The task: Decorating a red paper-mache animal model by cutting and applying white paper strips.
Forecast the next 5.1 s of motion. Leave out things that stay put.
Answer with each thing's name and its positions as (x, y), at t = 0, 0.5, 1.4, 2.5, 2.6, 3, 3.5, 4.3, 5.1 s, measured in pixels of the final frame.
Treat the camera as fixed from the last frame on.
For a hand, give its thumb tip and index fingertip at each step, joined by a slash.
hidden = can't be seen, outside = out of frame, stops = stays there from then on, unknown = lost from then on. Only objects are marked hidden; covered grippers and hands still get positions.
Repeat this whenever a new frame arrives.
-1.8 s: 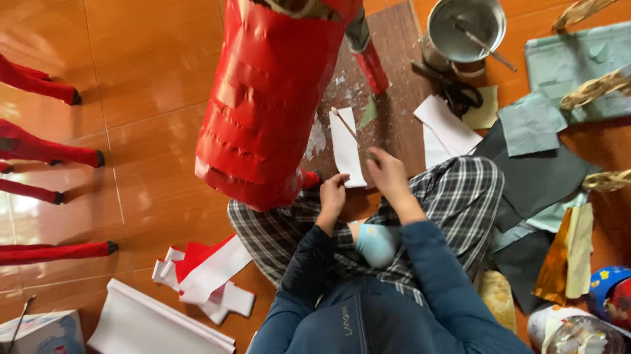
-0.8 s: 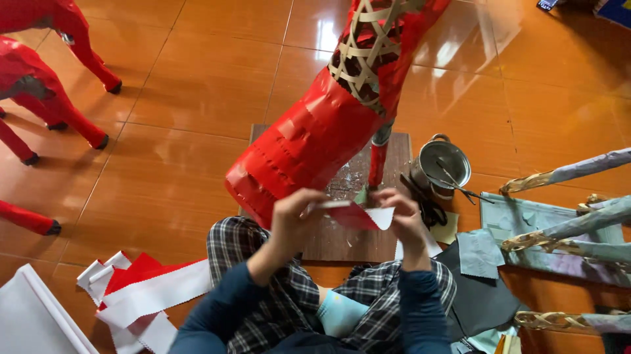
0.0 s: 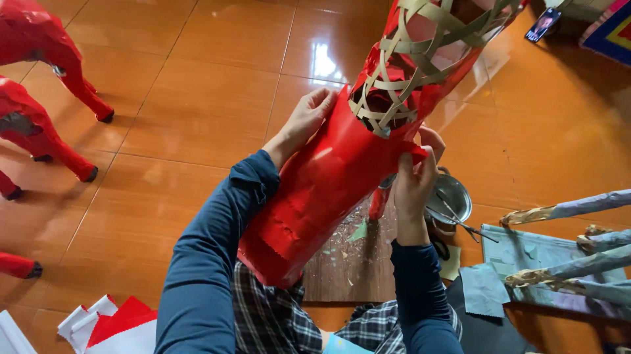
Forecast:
red and white paper strip: (373, 145) (367, 147) (350, 153) (356, 143) hidden hidden hidden hidden hidden
stack of white paper strips: (431, 268) (431, 268) (431, 268) (431, 268) (431, 268) (431, 268) (437, 266) (415, 268) (363, 282)
left hand: (341, 91)/(344, 102) (342, 93)/(343, 103) (347, 88)/(349, 103) (359, 85)/(360, 71) unknown
right hand: (401, 145)/(404, 151) (397, 157)/(395, 159) (390, 173)/(406, 143) (395, 174)/(416, 150) (417, 195)/(434, 173) (404, 266)/(405, 266) (429, 267)/(445, 267) (412, 272)/(435, 268) (378, 284)/(374, 278)

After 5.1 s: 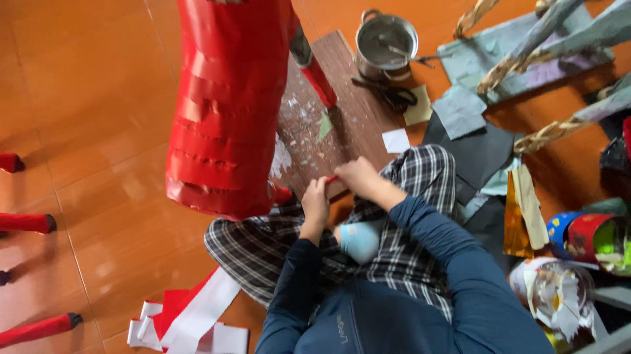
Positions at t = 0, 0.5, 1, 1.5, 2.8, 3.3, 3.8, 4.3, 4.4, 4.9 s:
wooden glue brush: (414, 60) (414, 60) (414, 60) (403, 60) (356, 183) (318, 167) (325, 201) (320, 161) (314, 159) (325, 154)
red and white paper strip: hidden (325, 180) (326, 164) (316, 170) (311, 174) (317, 178) (315, 166) (313, 165) (315, 167) (319, 168)
stack of white paper strips: (333, 181) (368, 126) (339, 180) (331, 163) stops
left hand: (323, 198)/(327, 177) (318, 196)/(314, 185) (336, 184)/(325, 166) (316, 177)/(316, 174) (311, 185)/(308, 181) (311, 179)/(310, 181) (309, 172)/(309, 176) (311, 174)/(312, 178) stops
right hand: (347, 174)/(340, 171) (386, 132)/(388, 130) (344, 160)/(334, 157) (405, 60)/(408, 57) (359, 174)/(357, 164) (342, 182)/(329, 173) (356, 220)/(348, 211) (341, 178)/(331, 169) (333, 176)/(322, 167) (346, 173)/(336, 163)

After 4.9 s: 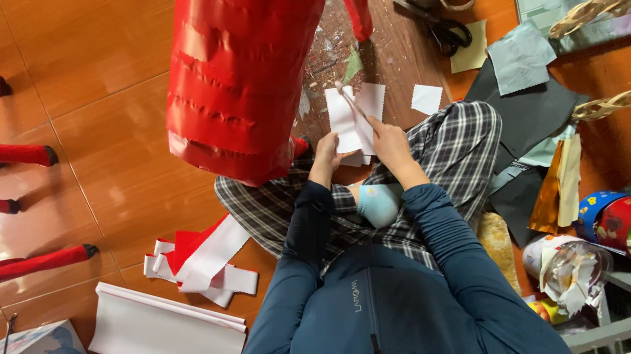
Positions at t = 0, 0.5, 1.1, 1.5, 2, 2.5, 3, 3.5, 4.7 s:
wooden glue brush: (357, 106) (348, 116) (348, 112) (348, 118) (429, 18) outside stops
red and white paper strip: (343, 119) (341, 120) (340, 120) (338, 120) (331, 116) (326, 128) (324, 136) (329, 133) outside
left hand: (337, 129)/(336, 132) (335, 130)/(332, 133) (335, 130)/(333, 133) (333, 131)/(332, 134) (331, 122)/(333, 120) (323, 136)/(320, 136) (320, 142)/(316, 138) (325, 145)/(313, 135) outside
right hand: (377, 130)/(366, 117) (369, 140)/(360, 128) (368, 141)/(356, 125) (370, 143)/(356, 128) (432, 59)/(431, 38) (354, 152)/(345, 136) (336, 163)/(338, 164) (336, 150)/(341, 149) outside

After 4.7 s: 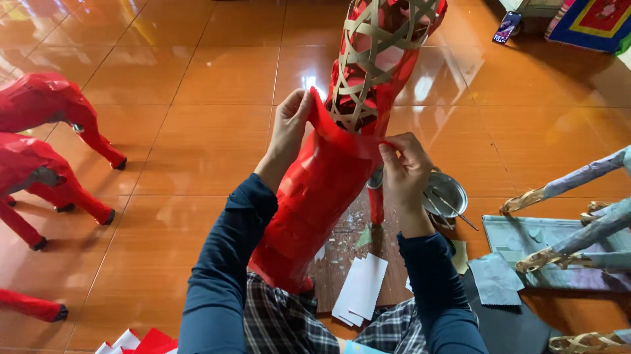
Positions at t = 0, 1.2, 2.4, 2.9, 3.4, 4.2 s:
stack of white paper strips: (361, 288) (361, 288) (361, 288) (361, 288) (361, 288) (372, 267)
left hand: (309, 93)/(318, 102) (335, 88)/(346, 90) (331, 77)/(343, 82) (331, 75)/(338, 70) (365, 269)/(371, 264) (344, 278)/(348, 276)
right hand: (380, 141)/(380, 142) (373, 126)/(390, 94) (366, 146)/(371, 122) (370, 149)/(384, 117) (380, 271)/(381, 262) (361, 298)/(366, 283)

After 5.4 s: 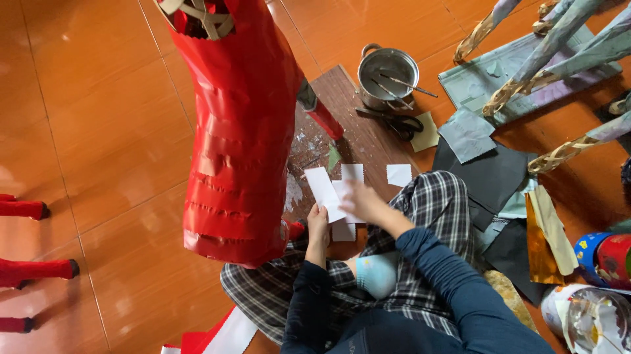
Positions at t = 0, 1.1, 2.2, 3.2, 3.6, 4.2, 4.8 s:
wooden glue brush: (391, 93) (373, 93) (317, 178) (328, 182) (349, 177) (332, 175) (324, 181)
left hand: (323, 202)/(321, 196) (328, 203)/(319, 200) (330, 206)/(326, 200) (325, 204)/(326, 205) stops
right hand: (339, 204)/(344, 198) (386, 125)/(382, 122) (353, 193)/(340, 184) (352, 198)/(342, 192) (366, 192)/(355, 184) (358, 200)/(344, 189) (363, 202)/(350, 190)

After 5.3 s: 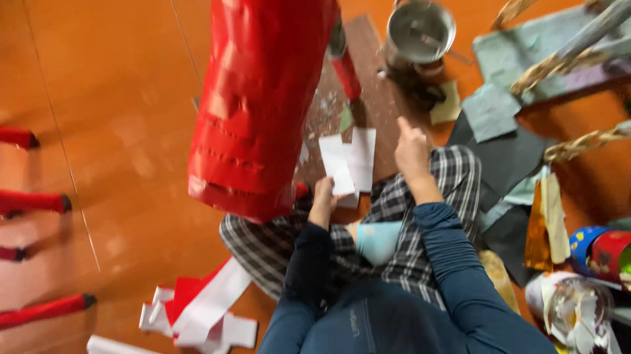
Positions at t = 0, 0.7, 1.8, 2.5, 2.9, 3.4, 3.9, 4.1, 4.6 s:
wooden glue brush: (393, 101) (437, 61) stops
red and white paper strip: (336, 165) (338, 154) (332, 155) (339, 155) (343, 148) outside outside outside outside
left hand: (334, 176)/(332, 174) (337, 165)/(334, 161) (330, 170)/(322, 160) (331, 169)/(330, 168) (318, 181)/(315, 176) outside outside outside outside
right hand: (403, 137)/(397, 117) (355, 192)/(340, 176) (345, 171)/(348, 170) (355, 156)/(357, 140) (371, 126)/(370, 120) outside outside outside outside

